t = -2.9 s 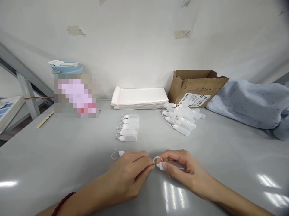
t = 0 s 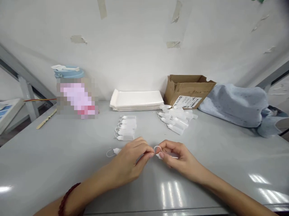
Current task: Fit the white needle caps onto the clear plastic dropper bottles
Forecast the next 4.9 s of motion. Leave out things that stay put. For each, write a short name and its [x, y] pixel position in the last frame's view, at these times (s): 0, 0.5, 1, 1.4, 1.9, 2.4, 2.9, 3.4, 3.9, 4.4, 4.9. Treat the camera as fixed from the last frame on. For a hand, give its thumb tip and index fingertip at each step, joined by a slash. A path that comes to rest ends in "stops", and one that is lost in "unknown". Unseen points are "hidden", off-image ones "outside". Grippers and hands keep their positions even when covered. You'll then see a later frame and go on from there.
clear dropper bottle with white cap: [165, 156] [124, 144] [126, 138] stops
clear dropper bottle with white cap: [119, 151] [119, 151] [123, 156] [125, 150] [124, 148] [123, 146] [121, 143] stops
clear dropper bottle with white cap: [176, 129] [175, 129] [175, 129] [175, 131] [169, 139] [165, 148] [163, 151] stops
left hand: [152, 153]/[155, 160] [118, 137]/[109, 146] [116, 148]/[110, 143] [127, 149]/[120, 144] [139, 140]/[139, 138] [146, 146]/[148, 142] [144, 147]/[148, 151] [146, 149]/[150, 152] [145, 149]/[149, 152] [145, 150]/[149, 154] [145, 152]/[149, 156]
right hand: [157, 152]/[157, 156] [170, 133]/[170, 126] [172, 130]/[168, 128] [173, 133]/[172, 130] [166, 136]/[164, 135] [160, 144]/[158, 145] [159, 149]/[156, 145] [160, 148]/[157, 138] [160, 149]/[158, 140] [160, 148]/[158, 139] [158, 149]/[157, 143]

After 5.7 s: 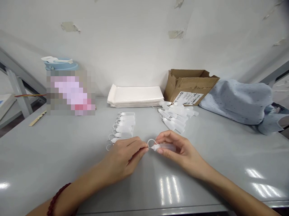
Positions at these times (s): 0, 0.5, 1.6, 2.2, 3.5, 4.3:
clear dropper bottle with white cap: [164, 148] [163, 151] [121, 155] stops
clear dropper bottle with white cap: [168, 124] [168, 124] [166, 124] [158, 139] [157, 139] [157, 144]
left hand: [144, 150]/[147, 152] [145, 151]/[145, 160] [124, 126]/[112, 140] [135, 134]/[134, 145] [139, 140]/[137, 154] [139, 143]/[138, 155]
right hand: [157, 149]/[157, 143] [157, 153]/[154, 148] [169, 127]/[164, 123] [162, 141]/[156, 137] [162, 142]/[158, 137] [163, 147]/[159, 141]

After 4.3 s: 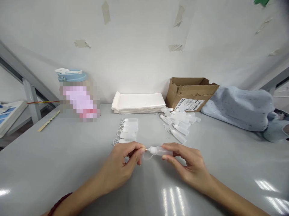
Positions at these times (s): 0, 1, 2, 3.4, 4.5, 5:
clear dropper bottle with white cap: [160, 151] [158, 152] [127, 145] hidden hidden hidden
clear dropper bottle with white cap: [179, 136] [179, 136] [180, 134] [164, 151] [164, 154] [167, 154]
left hand: [143, 150]/[142, 162] [143, 151]/[143, 155] [116, 142]/[111, 151] [143, 149]/[144, 157] [145, 151]/[145, 161] [146, 152]/[146, 163]
right hand: [166, 155]/[163, 148] [165, 157]/[160, 151] [174, 135]/[177, 131] [165, 156]/[159, 149] [165, 159]/[159, 151] [166, 159]/[160, 150]

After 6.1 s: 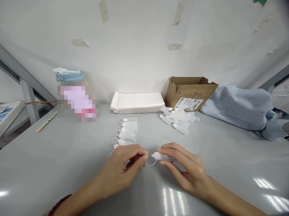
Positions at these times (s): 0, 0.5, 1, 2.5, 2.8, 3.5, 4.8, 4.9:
clear dropper bottle with white cap: [163, 157] [165, 156] [162, 160] [122, 164] hidden hidden hidden hidden
clear dropper bottle with white cap: [181, 129] [181, 129] [181, 129] hidden [181, 128] [170, 142] [168, 149] [168, 149]
left hand: [147, 155]/[147, 167] [145, 158]/[150, 158] [146, 162]/[150, 169] unknown
right hand: [165, 161]/[157, 154] [166, 160]/[160, 154] [162, 164]/[157, 160] [174, 133]/[171, 126] [179, 129]/[175, 124] [171, 142]/[164, 139] [170, 147]/[161, 147] [169, 147]/[161, 147]

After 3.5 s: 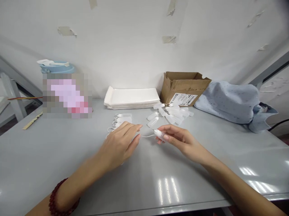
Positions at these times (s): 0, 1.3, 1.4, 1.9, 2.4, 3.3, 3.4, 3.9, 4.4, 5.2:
clear dropper bottle with white cap: [163, 136] [160, 142] [160, 142] [160, 143] [161, 146] [161, 143] [161, 144] [157, 144] [156, 147] [137, 140]
left hand: [138, 136]/[144, 128] [143, 138]/[148, 141] [143, 139]/[149, 140] [142, 141]/[150, 143] [140, 149]/[146, 154] [142, 146]/[147, 147] [142, 146]/[147, 149] [144, 146]/[148, 151] [144, 148]/[145, 155] [140, 145]/[133, 157]
right hand: [163, 135]/[157, 133] [162, 140]/[153, 140] [161, 140]/[153, 140] [161, 141]/[154, 142] [159, 147]/[153, 147] [159, 146]/[152, 142] [160, 146]/[152, 143] [160, 147]/[150, 145] [156, 148]/[147, 147] [156, 137]/[150, 127]

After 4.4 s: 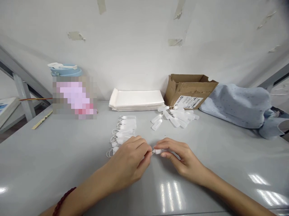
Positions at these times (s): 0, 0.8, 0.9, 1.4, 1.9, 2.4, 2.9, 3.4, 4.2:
clear dropper bottle with white cap: [163, 151] [143, 143] [140, 143] [146, 146] [146, 146] [145, 147] [148, 149] [148, 149] hidden
clear dropper bottle with white cap: [157, 125] [157, 125] [157, 125] [159, 127] [167, 126] [171, 133] [169, 141] [168, 142] [169, 144]
left hand: [150, 152]/[150, 159] [145, 148]/[138, 161] [146, 148]/[138, 161] [149, 147]/[139, 159] [150, 148]/[139, 159] [147, 144]/[146, 147] [146, 142]/[150, 140] [146, 142]/[150, 150] [150, 145]/[154, 154]
right hand: [162, 153]/[153, 151] [162, 141]/[155, 130] [160, 142]/[154, 130] [164, 133]/[158, 127] [166, 131]/[162, 133] [169, 134]/[168, 134] [166, 143]/[165, 139] [165, 145]/[164, 141] [166, 147]/[164, 143]

